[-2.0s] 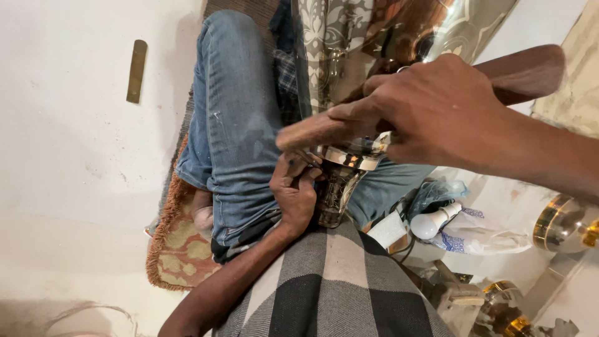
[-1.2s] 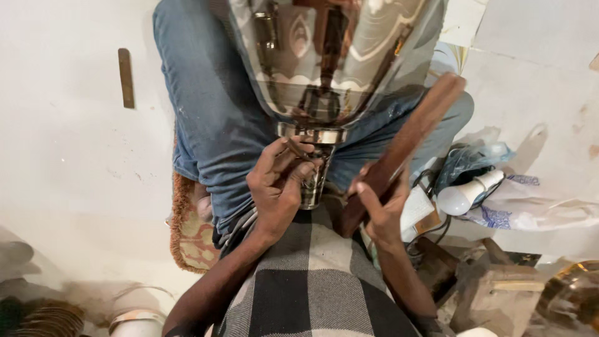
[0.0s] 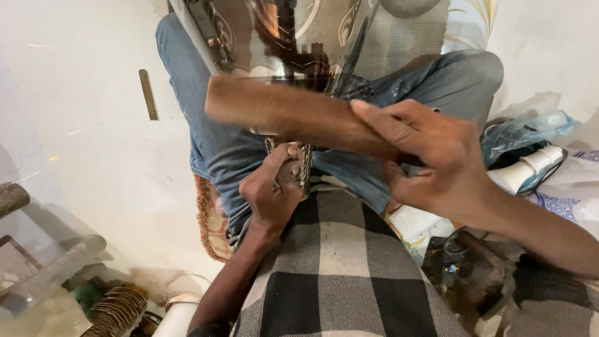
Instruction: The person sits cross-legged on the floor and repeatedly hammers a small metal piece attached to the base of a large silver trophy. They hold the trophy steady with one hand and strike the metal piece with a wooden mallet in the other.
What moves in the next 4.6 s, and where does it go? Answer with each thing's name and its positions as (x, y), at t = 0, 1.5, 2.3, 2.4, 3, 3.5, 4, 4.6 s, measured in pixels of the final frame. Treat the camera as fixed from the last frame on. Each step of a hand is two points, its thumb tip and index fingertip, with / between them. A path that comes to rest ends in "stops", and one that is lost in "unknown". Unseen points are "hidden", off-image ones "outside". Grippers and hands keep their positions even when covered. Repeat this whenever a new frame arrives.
large engraved silver trophy: (279, 42) (295, 48) (312, 53) (319, 43) (305, 54) (295, 52) (288, 66) (291, 56)
flat wooden mallet stick: (323, 122) (419, 152) (395, 181) (397, 183) (410, 179) (381, 136) (371, 159) (342, 149)
small metal chisel: (298, 154) (337, 158) (359, 166) (369, 168) (331, 165) (312, 169) (302, 170) (290, 170)
left hand: (283, 158)/(285, 146) (312, 187)/(334, 149) (320, 167)/(363, 158) (332, 162)/(373, 159) (308, 176)/(339, 150) (299, 176)/(306, 164) (293, 179)/(294, 170) (287, 173)/(294, 168)
right hand: (387, 156)/(352, 121) (431, 191)/(442, 137) (409, 224)/(415, 178) (409, 226)/(419, 182) (428, 207)/(437, 161) (415, 183)/(404, 139) (393, 159)/(347, 136) (379, 177)/(369, 132)

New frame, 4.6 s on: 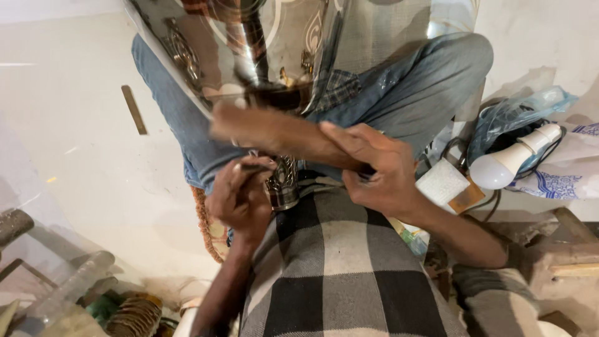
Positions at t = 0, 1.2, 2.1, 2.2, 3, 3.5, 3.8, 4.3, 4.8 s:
large engraved silver trophy: (243, 51) (250, 63) (244, 64) (243, 64) (242, 58) (239, 60) (240, 62) (239, 63) (246, 63)
flat wooden mallet stick: (304, 140) (381, 180) (358, 158) (365, 152) (326, 136) (319, 136) (309, 140) (287, 146) (403, 134)
small metal chisel: (257, 166) (322, 158) (296, 153) (294, 154) (270, 163) (262, 159) (263, 167) (284, 158) (305, 149)
left hand: (256, 168)/(260, 163) (285, 163)/(321, 152) (271, 171)/(291, 144) (268, 176)/(287, 147) (257, 168)/(263, 155) (260, 160)/(255, 151) (257, 164)/(250, 156) (256, 173)/(259, 172) (277, 166)/(298, 142)
right hand: (347, 165)/(326, 122) (378, 204)/(384, 187) (387, 186)/(385, 149) (386, 183)/(391, 141) (379, 163)/(366, 123) (373, 156)/(331, 122) (356, 155)/(322, 123) (341, 144)/(317, 135) (377, 173)/(385, 148)

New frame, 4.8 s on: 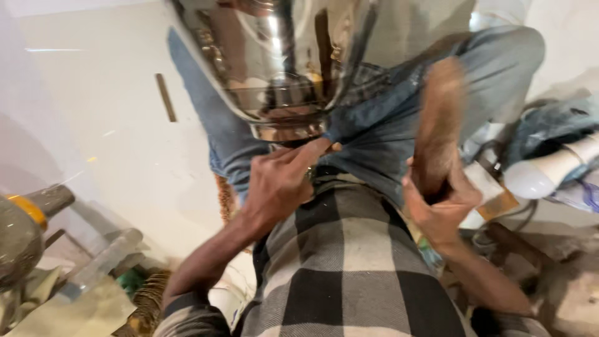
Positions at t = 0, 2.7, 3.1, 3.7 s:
large engraved silver trophy: (276, 56) (217, 15) (266, 6) outside
flat wooden mallet stick: (438, 136) (380, 170) stops
left hand: (301, 163)/(326, 140) outside unknown
right hand: (407, 176)/(418, 150) (216, 185)/(234, 149) (256, 194)/(280, 150) (162, 222)/(153, 216)

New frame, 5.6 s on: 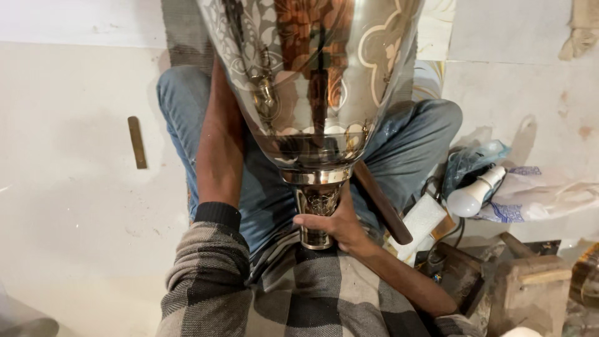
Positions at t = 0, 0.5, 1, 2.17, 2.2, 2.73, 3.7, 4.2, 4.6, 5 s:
large engraved silver trophy: (314, 75) (308, 80) (319, 71) (330, 58) (330, 58) (330, 80) (333, 84) (331, 95) (332, 105) (330, 109)
flat wooden mallet stick: (376, 197) (376, 197) (376, 197) (377, 186) (380, 183) (360, 136) (323, 166) (357, 186) (372, 174) (362, 178)
small metal chisel: hidden hidden hidden (208, 170) (228, 172) (303, 202) (311, 203) (324, 201) (335, 200) (331, 203)
right hand: (296, 216)/(318, 164) (301, 232)/(282, 206) (318, 235)/(329, 187) (369, 183)/(361, 161) (374, 185)/(367, 163) (368, 187)/(369, 152) (380, 181)/(332, 153) (410, 204)/(404, 166) (410, 200)/(402, 156) (404, 210)/(389, 170)

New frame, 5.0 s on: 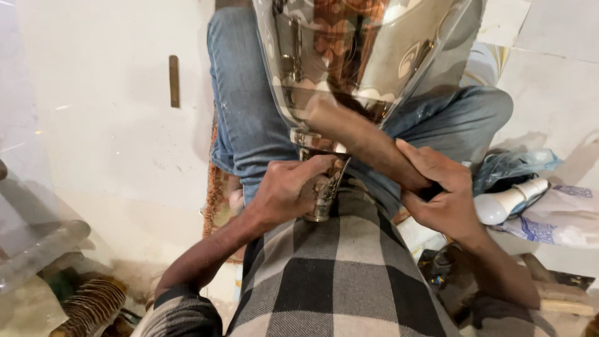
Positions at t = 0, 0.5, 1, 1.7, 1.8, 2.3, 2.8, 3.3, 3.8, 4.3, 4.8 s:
large engraved silver trophy: (348, 61) (347, 56) (353, 48) (353, 34) (356, 34) (350, 44) (357, 33) (354, 38) (357, 40) (353, 31) (361, 21)
flat wooden mallet stick: (374, 150) (390, 155) (383, 167) (362, 136) (377, 107) (352, 139) (317, 126) (334, 138) (381, 133) (284, 231) (216, 263)
small metal chisel: (334, 167) (347, 171) (338, 168) (325, 162) (324, 161) (315, 173) (309, 167) (323, 170) (344, 172) (329, 162) (329, 158)
left hand: (313, 184)/(335, 158) (321, 178)/(347, 166) (320, 178)/(345, 163) (315, 176)/(327, 152) (313, 174)/(324, 153) (306, 173)/(311, 160) (308, 174)/(309, 162) (312, 176)/(320, 162) (313, 193)/(337, 167) (322, 202)/(332, 164) (320, 176)/(319, 139)
right hand: (409, 189)/(400, 141) (407, 200)/(415, 158) (419, 192)/(429, 161) (419, 167)/(393, 125) (417, 160)/(408, 95) (408, 152)/(352, 122) (390, 145)/(337, 122) (397, 167)/(355, 121) (415, 181)/(396, 141) (369, 220)/(347, 131) (314, 331)/(234, 179)

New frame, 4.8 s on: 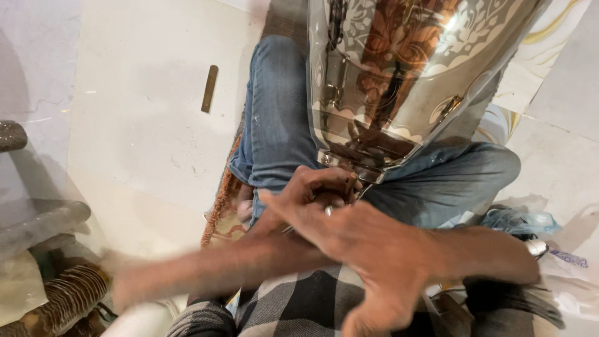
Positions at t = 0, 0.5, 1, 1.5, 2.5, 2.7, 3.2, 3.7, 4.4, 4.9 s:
large engraved silver trophy: (402, 75) (397, 89) (387, 95) (381, 103) (381, 104) (381, 102) (388, 92) (393, 89) (397, 85) (397, 82)
flat wooden mallet stick: (253, 264) (340, 184) (409, 215) (402, 231) (418, 236) (416, 225) (435, 184) (401, 176) (400, 171) (383, 166)
small metal chisel: (350, 187) (354, 190) (357, 193) (368, 215) (364, 204) (355, 200) (355, 191) (339, 191) hidden hidden
left hand: (338, 202)/(344, 168) (332, 192)/(340, 177) (337, 198)/(361, 184) (339, 193)/(378, 206) (332, 204)/(368, 198) (328, 200)/(360, 194) (326, 203)/(347, 185) (327, 196)/(342, 174) (327, 193)/(328, 183) (326, 191)/(330, 181)
right hand: outside/(273, 191) (389, 250)/(358, 202) (388, 239)/(394, 235) (388, 255)/(412, 231) (424, 264)/(442, 239) (426, 257)/(437, 229) (452, 233)/(456, 192) (451, 204)/(439, 166) (424, 174)/(385, 147) (413, 179)/(359, 152)

